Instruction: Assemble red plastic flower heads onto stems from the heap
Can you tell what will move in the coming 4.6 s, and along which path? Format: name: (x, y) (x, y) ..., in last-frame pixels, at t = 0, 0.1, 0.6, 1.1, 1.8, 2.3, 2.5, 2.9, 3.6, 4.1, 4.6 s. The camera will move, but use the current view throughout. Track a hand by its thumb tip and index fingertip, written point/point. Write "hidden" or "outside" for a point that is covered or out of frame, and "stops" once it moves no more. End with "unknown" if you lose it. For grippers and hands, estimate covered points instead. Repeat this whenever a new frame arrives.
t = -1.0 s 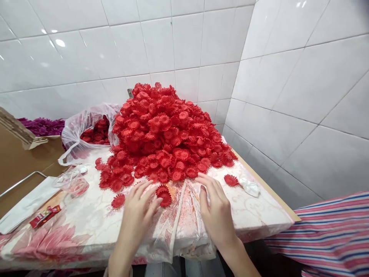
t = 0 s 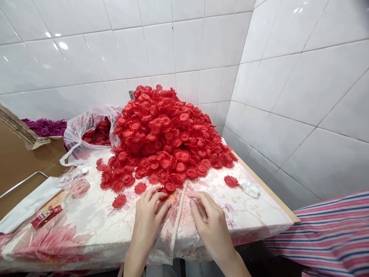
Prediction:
red plastic flower head: (163, 194) (163, 197) (152, 198) (162, 205) (176, 207) (177, 219) (177, 222) (184, 224) (181, 205) (175, 206) (190, 214)
left hand: (167, 200)/(167, 199) (165, 200)/(168, 202) (150, 205)/(152, 207) (158, 206)/(156, 205) (176, 215)/(168, 203) (178, 221)/(165, 205) (181, 224)/(167, 208) (182, 227)/(172, 214) (179, 211)/(170, 207) (180, 208)/(179, 218) (186, 219)/(184, 249)
right hand: (196, 201)/(187, 201) (189, 203)/(179, 202) (173, 205)/(166, 197) (175, 210)/(171, 208) (184, 217)/(182, 208) (186, 227)/(185, 220) (185, 231)/(187, 221) (192, 217)/(193, 219) (190, 199)/(190, 198) (185, 212)/(184, 210) (203, 188)/(207, 189)

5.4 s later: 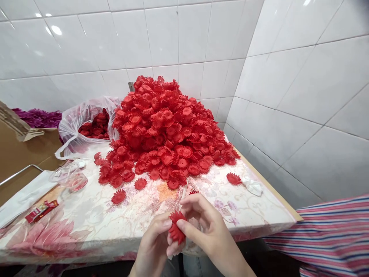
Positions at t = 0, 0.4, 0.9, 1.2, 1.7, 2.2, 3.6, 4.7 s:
red plastic flower head: (177, 227) (181, 210) (183, 215) (190, 213) (197, 215) (193, 216) hidden hidden
red plastic flower head: (194, 192) (194, 192) (194, 192) (194, 192) (194, 192) (194, 192) (195, 199) (190, 208)
red plastic flower head: hidden hidden hidden hidden hidden hidden (171, 185) (173, 201)
left hand: (172, 216)/(168, 240) (185, 212)/(186, 218) (188, 218)/(186, 217) (179, 215)/(172, 210) (185, 221)/(188, 217) (185, 217)/(190, 222) (170, 191)/(175, 186) (184, 215)/(189, 209)
right hand: (182, 219)/(182, 210) (188, 210)/(190, 204) (192, 219)/(191, 206) (187, 212)/(194, 202) (198, 205)/(199, 202) (199, 207)/(193, 198) (199, 194)/(197, 182) (193, 205)/(200, 201)

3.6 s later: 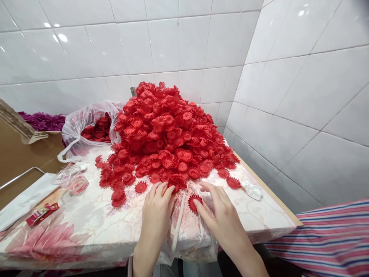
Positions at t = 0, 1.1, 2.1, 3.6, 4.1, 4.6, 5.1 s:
red plastic flower head: (195, 202) (190, 211) (192, 219) (189, 219) (186, 230) (149, 217) (179, 214)
red plastic flower head: hidden hidden hidden hidden (200, 227) (218, 186) (197, 191)
red plastic flower head: (171, 189) (173, 205) stops
left hand: (170, 194)/(175, 189) (184, 218)/(188, 212) (190, 219)/(185, 210) (194, 226)/(191, 214) (182, 232)/(177, 212) (146, 218)/(137, 203) (177, 217)/(169, 205)
right hand: (199, 197)/(197, 185) (193, 208)/(200, 205) (198, 223)/(197, 218) (192, 227)/(189, 219) (208, 221)/(205, 215) (224, 186)/(226, 182) (212, 186)/(207, 184)

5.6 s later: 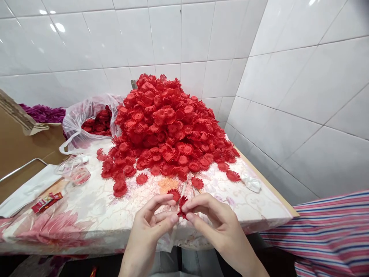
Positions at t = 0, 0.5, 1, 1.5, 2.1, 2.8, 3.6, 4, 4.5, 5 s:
red plastic flower head: (183, 207) (183, 212) (183, 212) (183, 223) (189, 223) (175, 216) (147, 211) (168, 211) (184, 215) (189, 223)
red plastic flower head: hidden hidden hidden hidden hidden hidden (215, 184) (204, 182) (196, 194) (205, 201)
left hand: (179, 212)/(172, 198) (181, 213)/(171, 199) (185, 216)/(176, 201) (178, 221)/(170, 193) (190, 213)/(185, 242) (167, 207)/(165, 223) (144, 203)/(143, 228) (164, 204)/(171, 213) (180, 206)/(188, 201) (185, 211)/(197, 207)
right hand: (187, 213)/(185, 212) (187, 219)/(192, 215) (188, 217)/(194, 217) (199, 222)/(202, 214) (199, 218)/(206, 217) (241, 207)/(244, 208) (226, 180)/(219, 199) (215, 187)/(209, 193) (198, 201)/(188, 204) (199, 196)/(201, 217)

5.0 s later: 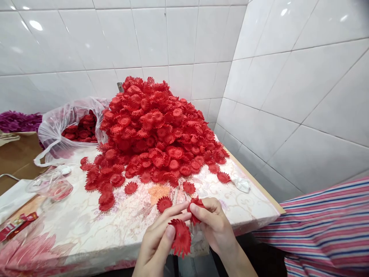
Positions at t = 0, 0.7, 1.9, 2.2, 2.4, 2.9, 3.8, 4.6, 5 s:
red plastic flower head: (180, 236) (181, 223) hidden hidden hidden hidden hidden hidden hidden
red plastic flower head: hidden hidden hidden (167, 196) (172, 198) (180, 208) (185, 211) (188, 211) (188, 220)
left hand: (175, 224)/(189, 217) (177, 213)/(187, 206) (138, 182)/(144, 187) (166, 196)/(167, 205) (170, 203)/(169, 198) (179, 219)/(180, 211) (185, 223)/(186, 212) (188, 227)/(191, 218) (179, 220)/(187, 224)
right hand: (190, 205)/(193, 227) (196, 206)/(198, 223) (202, 167)/(201, 164) (171, 199)/(175, 205) (178, 197)/(178, 203) (181, 209)/(183, 211) (185, 222)/(184, 223) (185, 221)/(186, 225) (185, 228)/(191, 236)

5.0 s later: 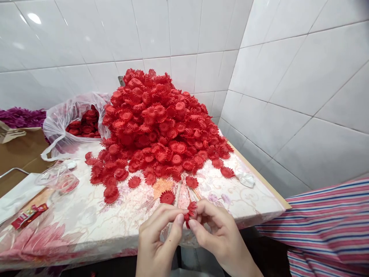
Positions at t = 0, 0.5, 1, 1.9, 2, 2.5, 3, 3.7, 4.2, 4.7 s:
red plastic flower head: (191, 213) (164, 194) (163, 197) (179, 206) (180, 206) (187, 215) (194, 225) (187, 264) (196, 249) (194, 251)
red plastic flower head: hidden (200, 220) (207, 182) (225, 178) stops
left hand: (182, 214)/(190, 217) (148, 195)/(151, 198) (152, 197)/(154, 199) (173, 206)/(177, 207) (171, 206)/(176, 208) (179, 207)/(182, 216) (190, 227)/(190, 229) (184, 263)/(182, 259) (171, 253)/(170, 253) (183, 238)/(186, 243)
right hand: (188, 221)/(194, 229) (217, 221)/(213, 224) (206, 182)/(207, 190) (181, 207)/(183, 212) (182, 206)/(184, 212) (187, 210)/(184, 221) (192, 218)/(188, 236) (189, 259)/(184, 267) (189, 236)/(214, 272) (192, 241)/(192, 267)

